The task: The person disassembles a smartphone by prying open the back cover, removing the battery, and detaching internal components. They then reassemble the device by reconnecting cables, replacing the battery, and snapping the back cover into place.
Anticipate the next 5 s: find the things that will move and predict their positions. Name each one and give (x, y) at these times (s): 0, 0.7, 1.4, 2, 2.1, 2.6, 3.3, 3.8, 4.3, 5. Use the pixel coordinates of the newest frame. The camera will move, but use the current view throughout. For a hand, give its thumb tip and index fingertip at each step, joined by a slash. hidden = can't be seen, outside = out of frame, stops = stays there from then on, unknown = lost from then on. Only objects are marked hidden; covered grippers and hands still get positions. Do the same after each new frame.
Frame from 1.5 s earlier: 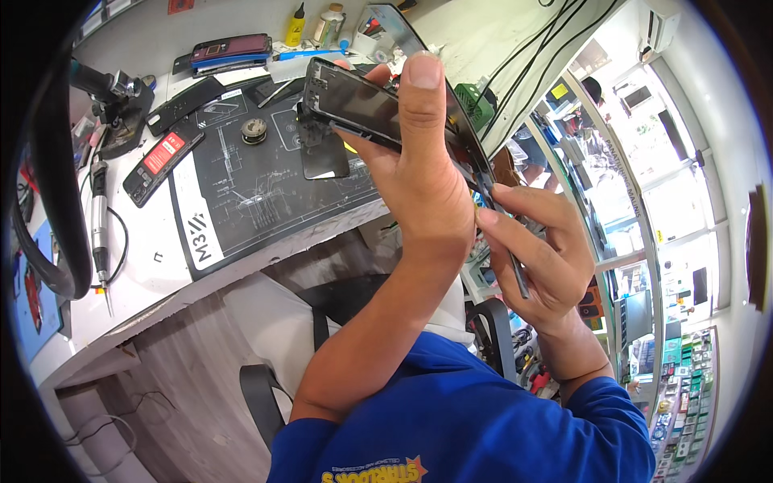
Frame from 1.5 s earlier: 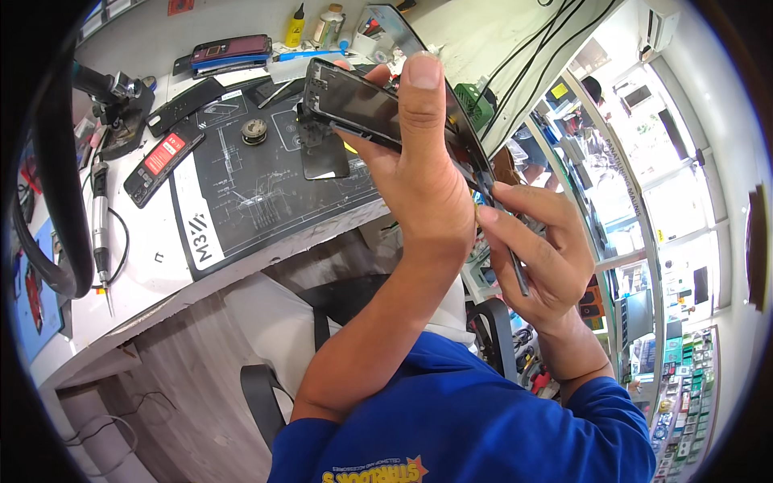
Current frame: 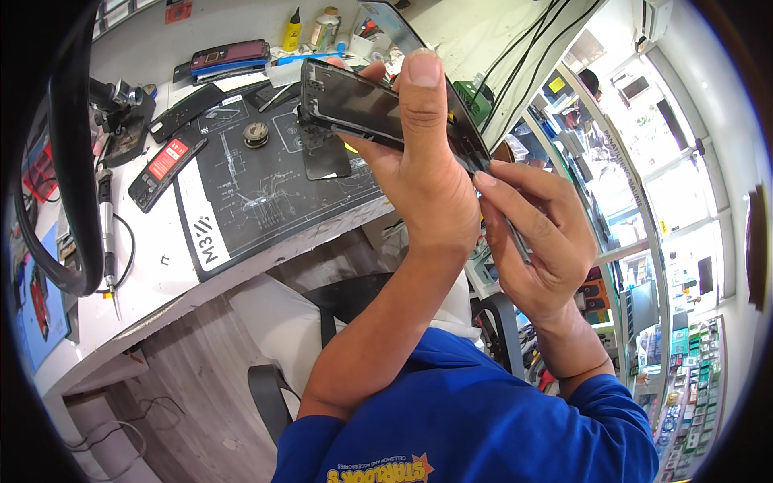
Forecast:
black smartphone with loose screen: (386, 114) (395, 109) (378, 112) (381, 145) (366, 174) (324, 228) (306, 228) (315, 217) (322, 206) (323, 202)
metal tweezers: (495, 203) (494, 192) (512, 218) (564, 168) (530, 152) (401, 204) (434, 184) (408, 156) (401, 170) (406, 171)
left hand: (410, 60)/(389, 58) (422, 58)/(408, 62) (404, 63)/(371, 60) (334, 115)/(376, 99) (309, 157)/(360, 129) (262, 236)/(300, 192) (244, 231)/(284, 186) (269, 209)/(297, 180) (283, 191)/(305, 172) (285, 184)/(305, 170)
right hand: (487, 210)/(484, 176) (495, 209)/(488, 175) (511, 238)/(507, 212) (550, 180)/(557, 154) (517, 155)/(518, 129) (407, 202)/(390, 181) (419, 178)/(408, 158) (410, 159)/(394, 153) (399, 168)/(381, 160) (387, 166)/(384, 155)

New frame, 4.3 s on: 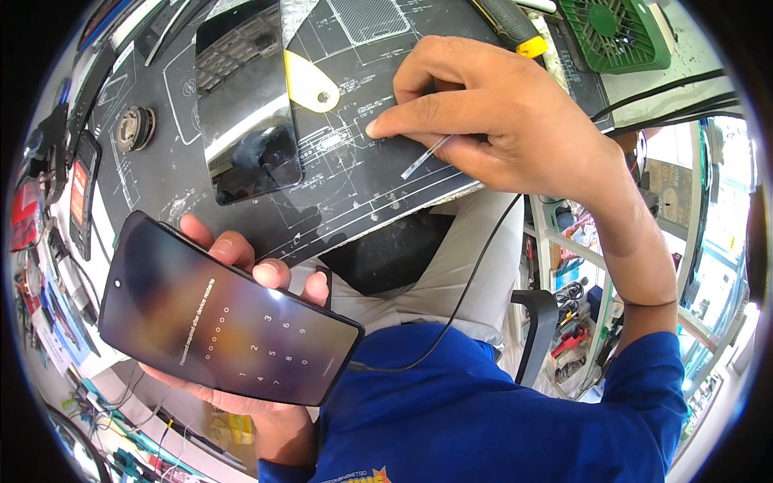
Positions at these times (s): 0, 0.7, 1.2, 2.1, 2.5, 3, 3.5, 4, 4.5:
black smartphone with loose screen: (225, 319) (221, 317) (225, 310) (244, 323) (241, 320) (243, 327) (248, 332) (248, 332) (252, 340)
metal tweezers: (440, 145) (446, 160) (445, 132) (397, 122) (393, 119) (414, 122) (417, 119) (418, 108) (440, 108)
tiny thin black strip: hidden (377, 138) (361, 120) (311, 197) (295, 189) (296, 184) (301, 188) (305, 191) (300, 176)
left hand: (144, 367)/(197, 213) (140, 361)/(195, 208) (140, 354)/(212, 197) (151, 385)/(217, 184) (146, 385)/(224, 180) (163, 394)/(215, 181) (196, 375)/(236, 177) (172, 395)/(260, 183) (183, 421)/(269, 181)
right hand: (439, 131)/(385, 126) (406, 131)/(393, 116) (395, 125)/(391, 115) (330, 208)/(346, 212) (333, 200)/(358, 206) (343, 200)/(363, 208) (334, 207)/(356, 214) (327, 192)/(360, 195) (336, 193)/(347, 176)

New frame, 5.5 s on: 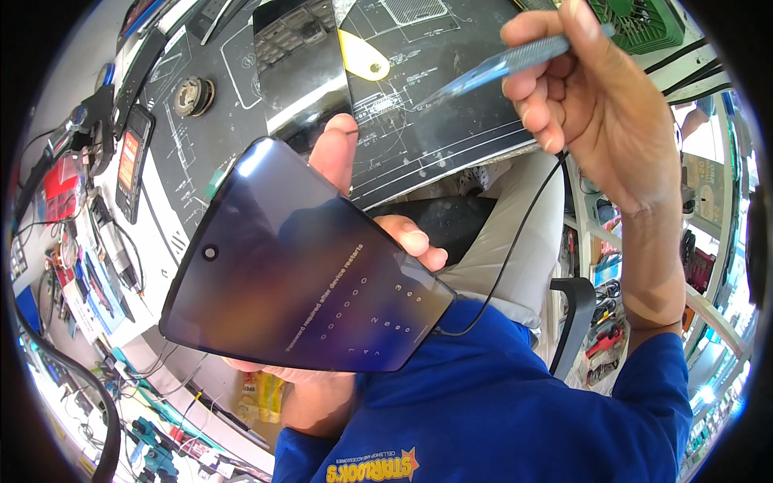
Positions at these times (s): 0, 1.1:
black smartphone with loose screen: (300, 270) (309, 296)
metal tweezers: (513, 60) (542, 119)
tiny thin black strip: (343, 130) (368, 147)
left hand: (199, 356)/(287, 140) (203, 376)/(296, 167)
right hand: (586, 0)/(505, 35) (567, 115)/(524, 78)

